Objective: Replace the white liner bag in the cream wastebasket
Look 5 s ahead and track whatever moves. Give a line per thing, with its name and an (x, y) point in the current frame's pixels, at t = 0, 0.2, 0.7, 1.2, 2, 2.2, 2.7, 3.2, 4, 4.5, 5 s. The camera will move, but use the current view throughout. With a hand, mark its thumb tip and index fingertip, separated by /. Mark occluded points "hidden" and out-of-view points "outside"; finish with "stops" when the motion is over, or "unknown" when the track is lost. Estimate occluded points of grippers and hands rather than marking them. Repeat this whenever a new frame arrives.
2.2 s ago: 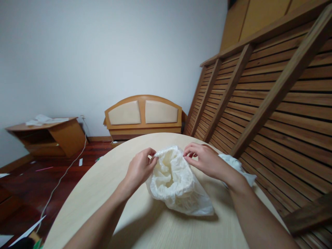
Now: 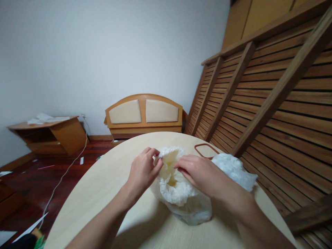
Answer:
white plastic liner bag: (181, 190) (179, 193) (178, 192) (179, 181) (179, 177) (179, 177) (186, 190) (188, 195) (186, 197) (185, 204) (185, 206)
cream wastebasket: (175, 181) (175, 182) (176, 181) (177, 175) (176, 172) (176, 172) (180, 179) (181, 183) (180, 183) (177, 187) (179, 187)
left hand: (159, 158)/(160, 159) (160, 159)/(161, 160) (164, 163)/(165, 163) (162, 158)/(162, 160) (158, 154)/(158, 155) (158, 154)/(158, 155) (164, 156)/(166, 156) (164, 159)/(167, 154) (162, 159)/(167, 159) (167, 159)/(170, 158) (171, 161)/(173, 159)
right hand: (180, 169)/(174, 171) (172, 176)/(168, 178) (175, 178)/(171, 181) (173, 180)/(175, 188) (189, 155)/(187, 149) (187, 155)/(185, 152) (186, 153)/(183, 150) (188, 155)/(184, 156) (188, 156)/(185, 154) (175, 174)/(170, 178) unknown

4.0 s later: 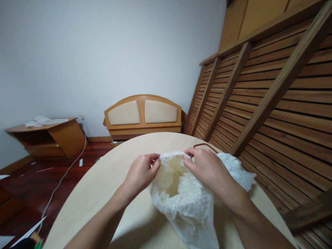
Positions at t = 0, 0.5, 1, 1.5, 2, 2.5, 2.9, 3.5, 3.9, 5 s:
white plastic liner bag: (185, 198) (184, 205) (184, 207) (186, 204) (186, 201) (185, 198) (185, 196) (177, 193) (175, 190) (177, 199)
cream wastebasket: (178, 184) (176, 188) (178, 188) (177, 188) (180, 187) (178, 183) (177, 183) (172, 186) (171, 183) (177, 190)
left hand: (160, 160)/(165, 160) (165, 160)/(168, 159) (169, 162)/(171, 160) (166, 160)/(170, 159) (168, 161)/(170, 158) (162, 160)/(165, 159) (164, 162)/(165, 154) (161, 160)/(165, 157) (157, 159)/(161, 155) (164, 164)/(166, 164)
right hand: (186, 157)/(184, 155) (174, 174)/(169, 178) unknown

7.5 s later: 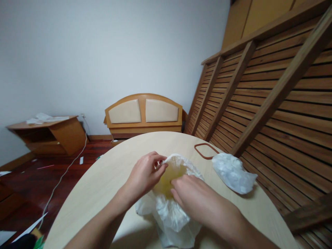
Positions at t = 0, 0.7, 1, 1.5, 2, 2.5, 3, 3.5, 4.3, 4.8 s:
white plastic liner bag: (171, 205) (173, 210) (174, 209) (162, 191) (157, 180) (164, 180) (167, 182) (167, 178) (170, 188) (169, 188)
cream wastebasket: (171, 190) (171, 193) (171, 190) (168, 172) (163, 165) (164, 169) (167, 170) (168, 169) (173, 175) (172, 175)
left hand: (166, 164)/(169, 163) (173, 167)/(178, 166) (171, 165)/(176, 162) (159, 153)/(162, 152) (151, 148)/(151, 147) (154, 149)/(154, 151) (155, 152)/(154, 152) (155, 153)/(155, 150) (166, 163)/(167, 161) (168, 163)/(168, 162)
right hand: (177, 188)/(176, 196) (175, 187)/(172, 188) (171, 181)/(169, 180) (159, 186)/(165, 189) (152, 186)/(153, 171) (171, 158)/(169, 144) (177, 153)/(178, 145) (184, 154)/(184, 149) (174, 178)/(173, 180) unknown

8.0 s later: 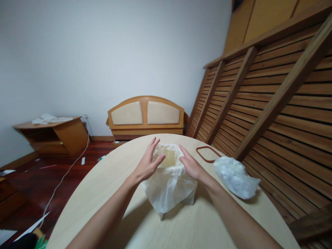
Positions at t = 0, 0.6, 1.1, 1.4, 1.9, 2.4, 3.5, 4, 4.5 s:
white plastic liner bag: (169, 180) (170, 182) (183, 189) (183, 190) (178, 189) (176, 187) (177, 178) (174, 171) (171, 173)
cream wastebasket: (169, 169) (169, 171) (184, 181) (185, 183) (180, 179) (181, 174) (180, 169) (176, 164) (172, 165)
left hand: (165, 155)/(162, 141) (161, 154)/(163, 150) (174, 165)/(174, 152) (173, 164)/(171, 151) (167, 159)/(169, 159) (169, 159)/(169, 159) (168, 157)/(166, 156) (165, 153)/(161, 153) (163, 150)/(157, 153)
right hand: (180, 156)/(177, 144) (180, 161)/(180, 147) (186, 157)/(181, 152) (186, 158)/(179, 156) (182, 156)/(178, 154) (171, 171)/(166, 176) (170, 172)/(170, 180) (169, 176)/(165, 172) (176, 169)/(170, 163)

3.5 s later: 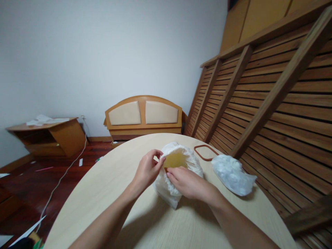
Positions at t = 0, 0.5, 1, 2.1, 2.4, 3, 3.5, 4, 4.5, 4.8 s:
white plastic liner bag: (174, 178) (171, 172) (168, 174) (172, 189) (174, 188) (168, 198) (172, 199) (172, 197) (175, 193) (174, 194)
cream wastebasket: (177, 169) (173, 165) (169, 165) (169, 176) (171, 176) (168, 182) (170, 183) (171, 179) (172, 175) (171, 176)
left hand: (165, 157)/(163, 157) (162, 153)/(158, 154) (160, 150)/(154, 153) (163, 155)/(158, 159) (164, 154)/(161, 158) (163, 155)/(161, 160) (166, 158)/(163, 153) (163, 151)/(168, 153) (165, 156)/(163, 144) (167, 174)/(159, 145)
right hand: (167, 172)/(167, 180) (166, 177)/(163, 173) (173, 170)/(167, 163) (177, 168)/(174, 163) (177, 154)/(173, 144) (176, 159)/(172, 160) (181, 160)/(178, 164) (183, 158)/(180, 159) (186, 154)/(183, 153) (182, 147)/(182, 144)

